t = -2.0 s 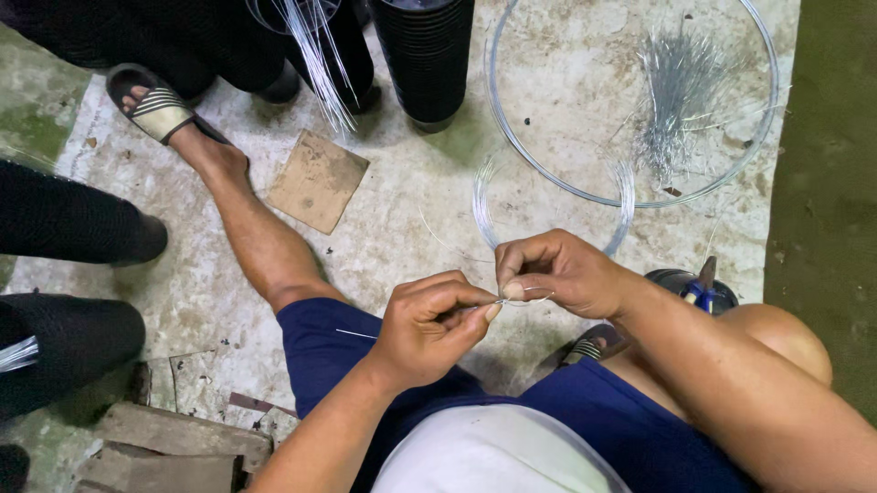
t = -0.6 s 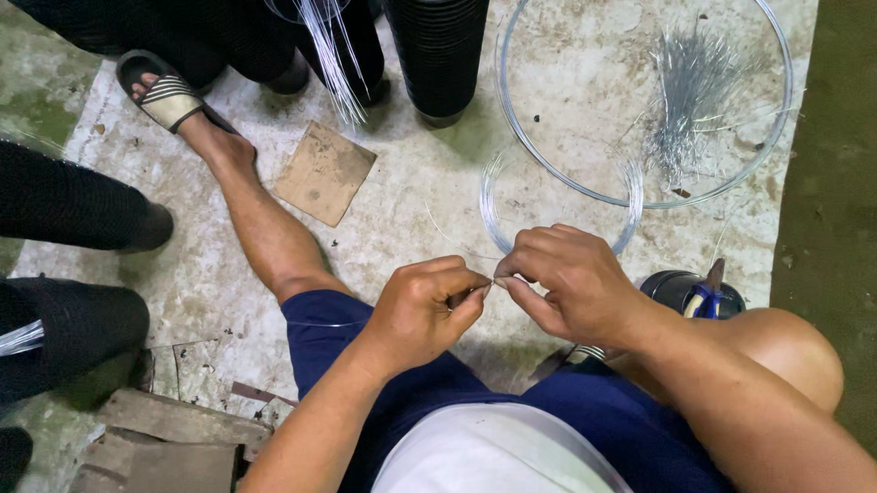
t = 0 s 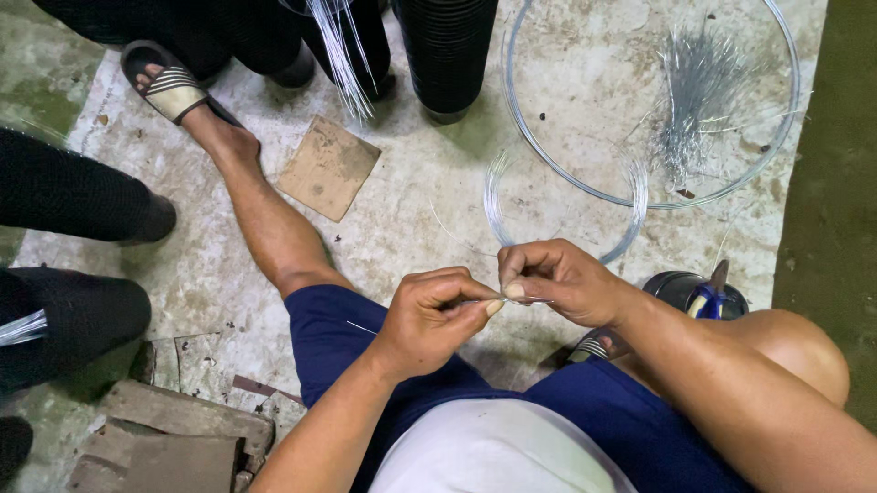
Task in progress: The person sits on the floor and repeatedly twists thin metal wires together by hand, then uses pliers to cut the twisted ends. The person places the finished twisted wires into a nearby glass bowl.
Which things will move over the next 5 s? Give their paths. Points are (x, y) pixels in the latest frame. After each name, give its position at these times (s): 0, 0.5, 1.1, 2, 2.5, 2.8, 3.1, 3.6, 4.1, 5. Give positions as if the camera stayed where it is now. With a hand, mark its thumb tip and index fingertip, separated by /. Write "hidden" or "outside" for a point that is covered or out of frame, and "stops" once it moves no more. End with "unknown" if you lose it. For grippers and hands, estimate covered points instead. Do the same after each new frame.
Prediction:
thin twisted silver wire strands: (503, 299) (497, 284) (492, 275) (487, 278) (497, 294) (499, 304) (495, 299) (501, 293) (536, 268) (579, 268)
left hand: (491, 309)/(492, 307) (486, 294)/(487, 287) (481, 290)/(485, 273) (477, 287)/(478, 281) (490, 305)/(487, 298) (488, 318)/(491, 305) (475, 314)/(487, 300) (488, 295)/(489, 289) (547, 287)/(552, 275) (579, 294)/(578, 295)
right hand: (511, 292)/(513, 299) (509, 283)/(509, 290) (508, 280)/(503, 284) (497, 289)/(500, 271) (498, 295)/(500, 289) (503, 302)/(506, 311) (501, 287)/(507, 308) (514, 293)/(511, 300) (552, 277)/(551, 271) (683, 299)/(744, 289)

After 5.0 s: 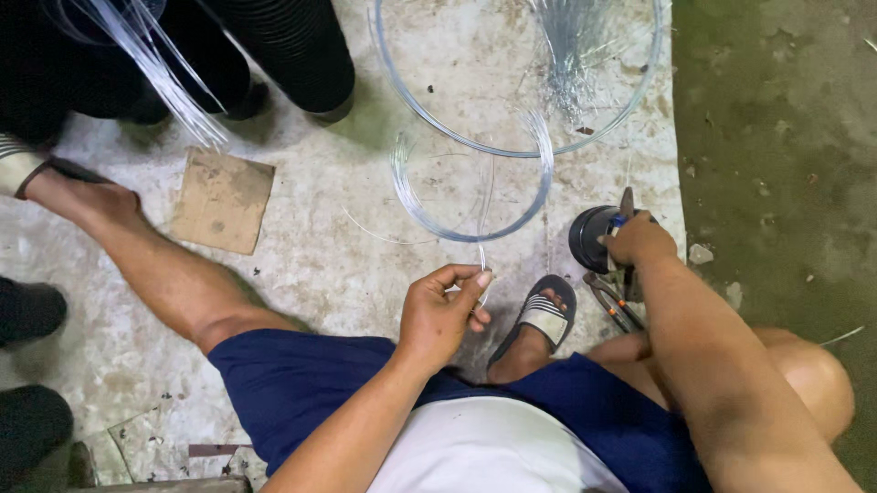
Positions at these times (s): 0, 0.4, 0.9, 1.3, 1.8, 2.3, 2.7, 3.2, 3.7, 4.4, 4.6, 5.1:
blue and cream handled pliers: (622, 220) (572, 203) (488, 287) (468, 305) (462, 298) (461, 300) (465, 306) (467, 304) (467, 302) (461, 296) stops
thin twisted silver wire strands: (484, 251) (451, 233) (432, 242) (442, 239) (438, 234) (435, 235) (437, 237) (438, 232) (435, 231) (425, 224) stops
left hand: (488, 277)/(491, 276) (446, 279)/(449, 269) (405, 286)/(410, 271) (407, 292)/(403, 279) (409, 288)/(402, 278) (406, 289)/(405, 276) (412, 290)/(423, 284) (411, 282)/(425, 287) (406, 280)/(423, 281) (401, 285)/(392, 270) stops
right hand: (600, 242)/(650, 218) (569, 217)/(578, 192) (492, 312)/(485, 303) (473, 330)/(466, 311) (471, 320)/(470, 298) (470, 323)/(460, 301) (470, 327)/(468, 316) (472, 322)/(463, 304) (468, 317)/(460, 297) (469, 314)/(465, 296) (463, 320)/(450, 309) (467, 311)/(461, 288)

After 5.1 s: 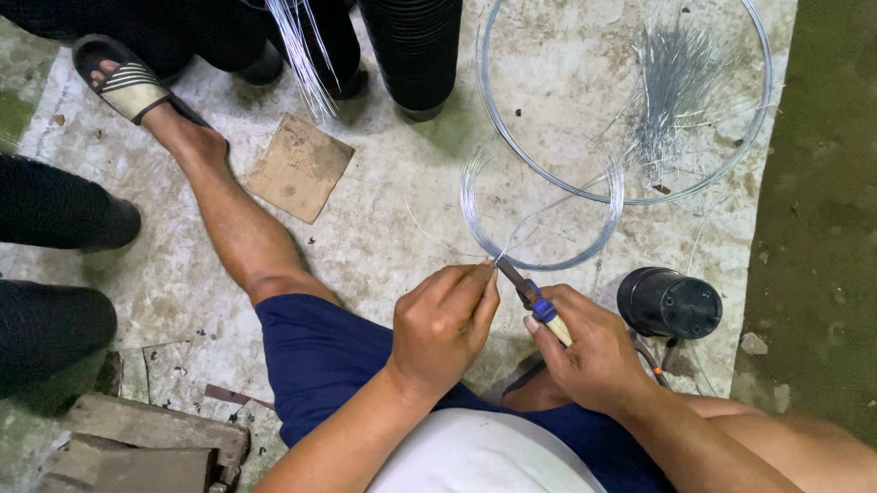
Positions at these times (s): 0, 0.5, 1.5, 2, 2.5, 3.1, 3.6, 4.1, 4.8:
blue and cream handled pliers: (539, 307) (541, 309) (542, 311) (540, 306) (684, 240) (690, 279) (691, 288) stops
thin twisted silver wire strands: (519, 227) (531, 236) (543, 234) (546, 232) (550, 228) (551, 242) (545, 243) (558, 265) (551, 276)
left hand: (491, 281)/(489, 265) (489, 281)/(492, 271) (490, 277)/(499, 275) (489, 275)/(500, 275) (499, 280)/(508, 284) (497, 286)/(507, 290) (490, 292)/(493, 288) (494, 300)/(496, 295) (464, 327)/(466, 325)
right hand: (533, 325)/(532, 302) (532, 325)/(530, 305) (533, 328)/(527, 308) (531, 329)/(521, 323) (674, 242)/(708, 238) (664, 283)/(722, 281) (598, 241)/(591, 233) (515, 276)/(505, 279) (524, 284)/(514, 303)

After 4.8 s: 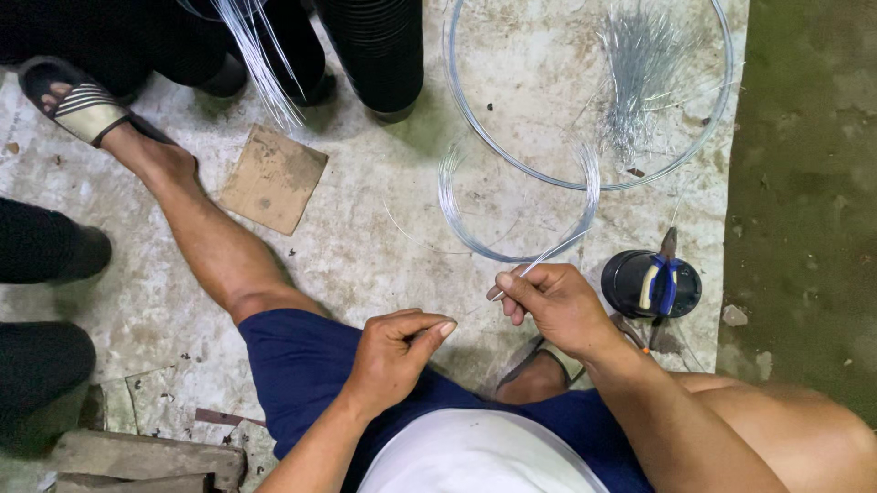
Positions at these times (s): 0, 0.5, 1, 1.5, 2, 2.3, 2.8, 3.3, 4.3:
thin twisted silver wire strands: (528, 268) (526, 257) (523, 258) (421, 302) (443, 265) (490, 270) (507, 233) (647, 106) hidden
thin curved silver wire: (408, 237) (408, 237) (408, 237) (408, 237) (408, 237) (408, 237) (408, 237) (408, 237) (434, 279)
left hand: (446, 329)/(448, 326) (402, 345)/(403, 338) (387, 354)/(388, 346) (375, 341)/(376, 337) (430, 308)/(430, 300) (474, 300)/(473, 291) (484, 297)/(473, 268) (452, 327)/(446, 305) (426, 288)/(427, 288)
right hand: (502, 279)/(495, 299) (537, 241)/(528, 263) (566, 223)/(554, 241) (658, 188)/(637, 217) (476, 286)/(470, 280) (480, 261)/(491, 266) (502, 247)/(495, 248) (656, 111)/(661, 111) (450, 281)/(446, 282)

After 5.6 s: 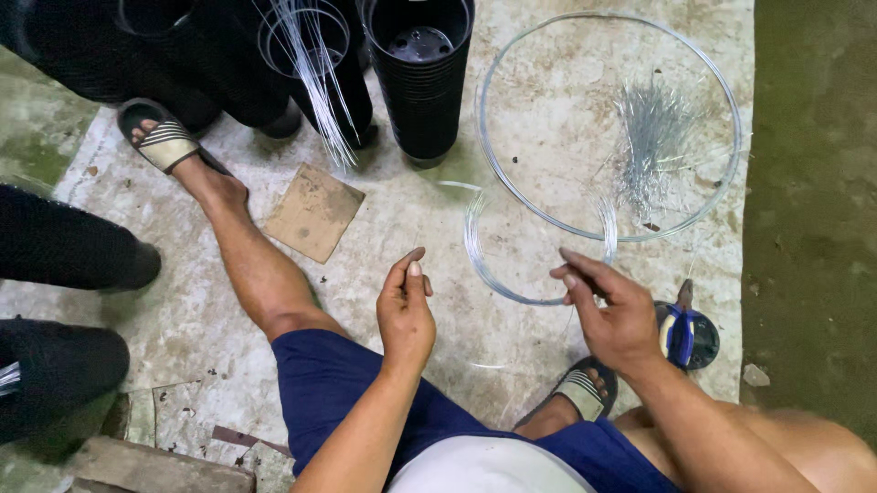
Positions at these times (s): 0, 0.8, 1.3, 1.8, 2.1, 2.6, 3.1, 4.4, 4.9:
thin curved silver wire: (459, 185) (495, 266) (525, 286) (485, 269) (481, 326) (506, 315) (541, 316) (512, 274) (552, 310)
left hand: (415, 267)/(422, 248) (476, 277)/(484, 267) (499, 299)/(509, 290) (470, 276)/(484, 272) (447, 272)/(466, 266) (391, 291)/(407, 283) (337, 310)/(356, 305) (521, 322)/(517, 295) (523, 314)/(526, 310)
right hand: (568, 283)/(565, 254) (509, 318)/(501, 293) (527, 292)/(526, 266) (499, 329)/(497, 292) (479, 347)/(476, 334) (530, 340)/(531, 333) (568, 344)/(576, 337) (542, 306)/(545, 306) (536, 321)/(530, 320)

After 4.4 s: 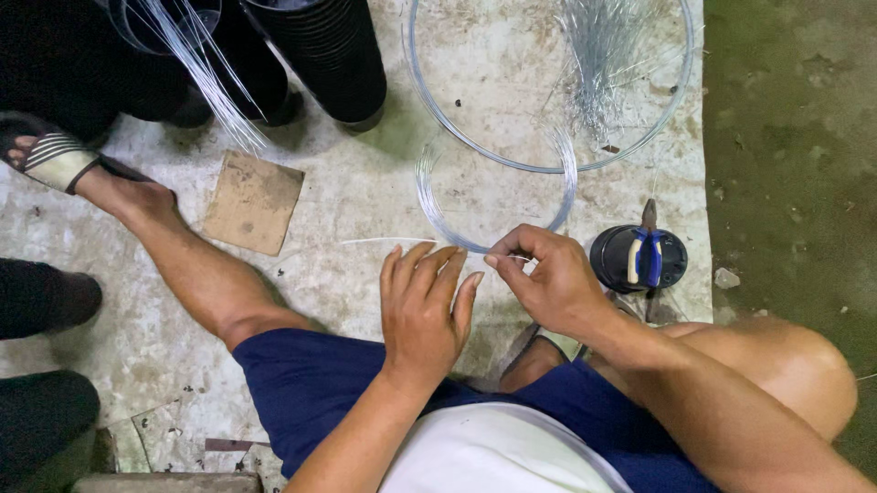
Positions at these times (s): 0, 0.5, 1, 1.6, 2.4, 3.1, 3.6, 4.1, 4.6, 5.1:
thin curved silver wire: (425, 241) (478, 272) (480, 272) (479, 275) (402, 242) (466, 263) (406, 224) (488, 297) (482, 272) (487, 280)
left hand: (471, 282)/(460, 255) (475, 271)/(479, 266) (469, 270)/(473, 267) (474, 272)/(470, 275) (476, 297)/(474, 294) (480, 293)/(482, 304) (480, 302)/(478, 297) (486, 297)/(485, 313) (477, 289)/(468, 254) (475, 290)/(481, 285)
right hand: (492, 259)/(497, 259) (491, 276)/(486, 275) (492, 272)/(492, 278) (487, 281)/(488, 274) (500, 294)/(497, 301) (498, 328)/(494, 287) (499, 296)/(495, 300) (499, 308)/(496, 296) (497, 293)/(496, 282) (501, 277)/(497, 278)

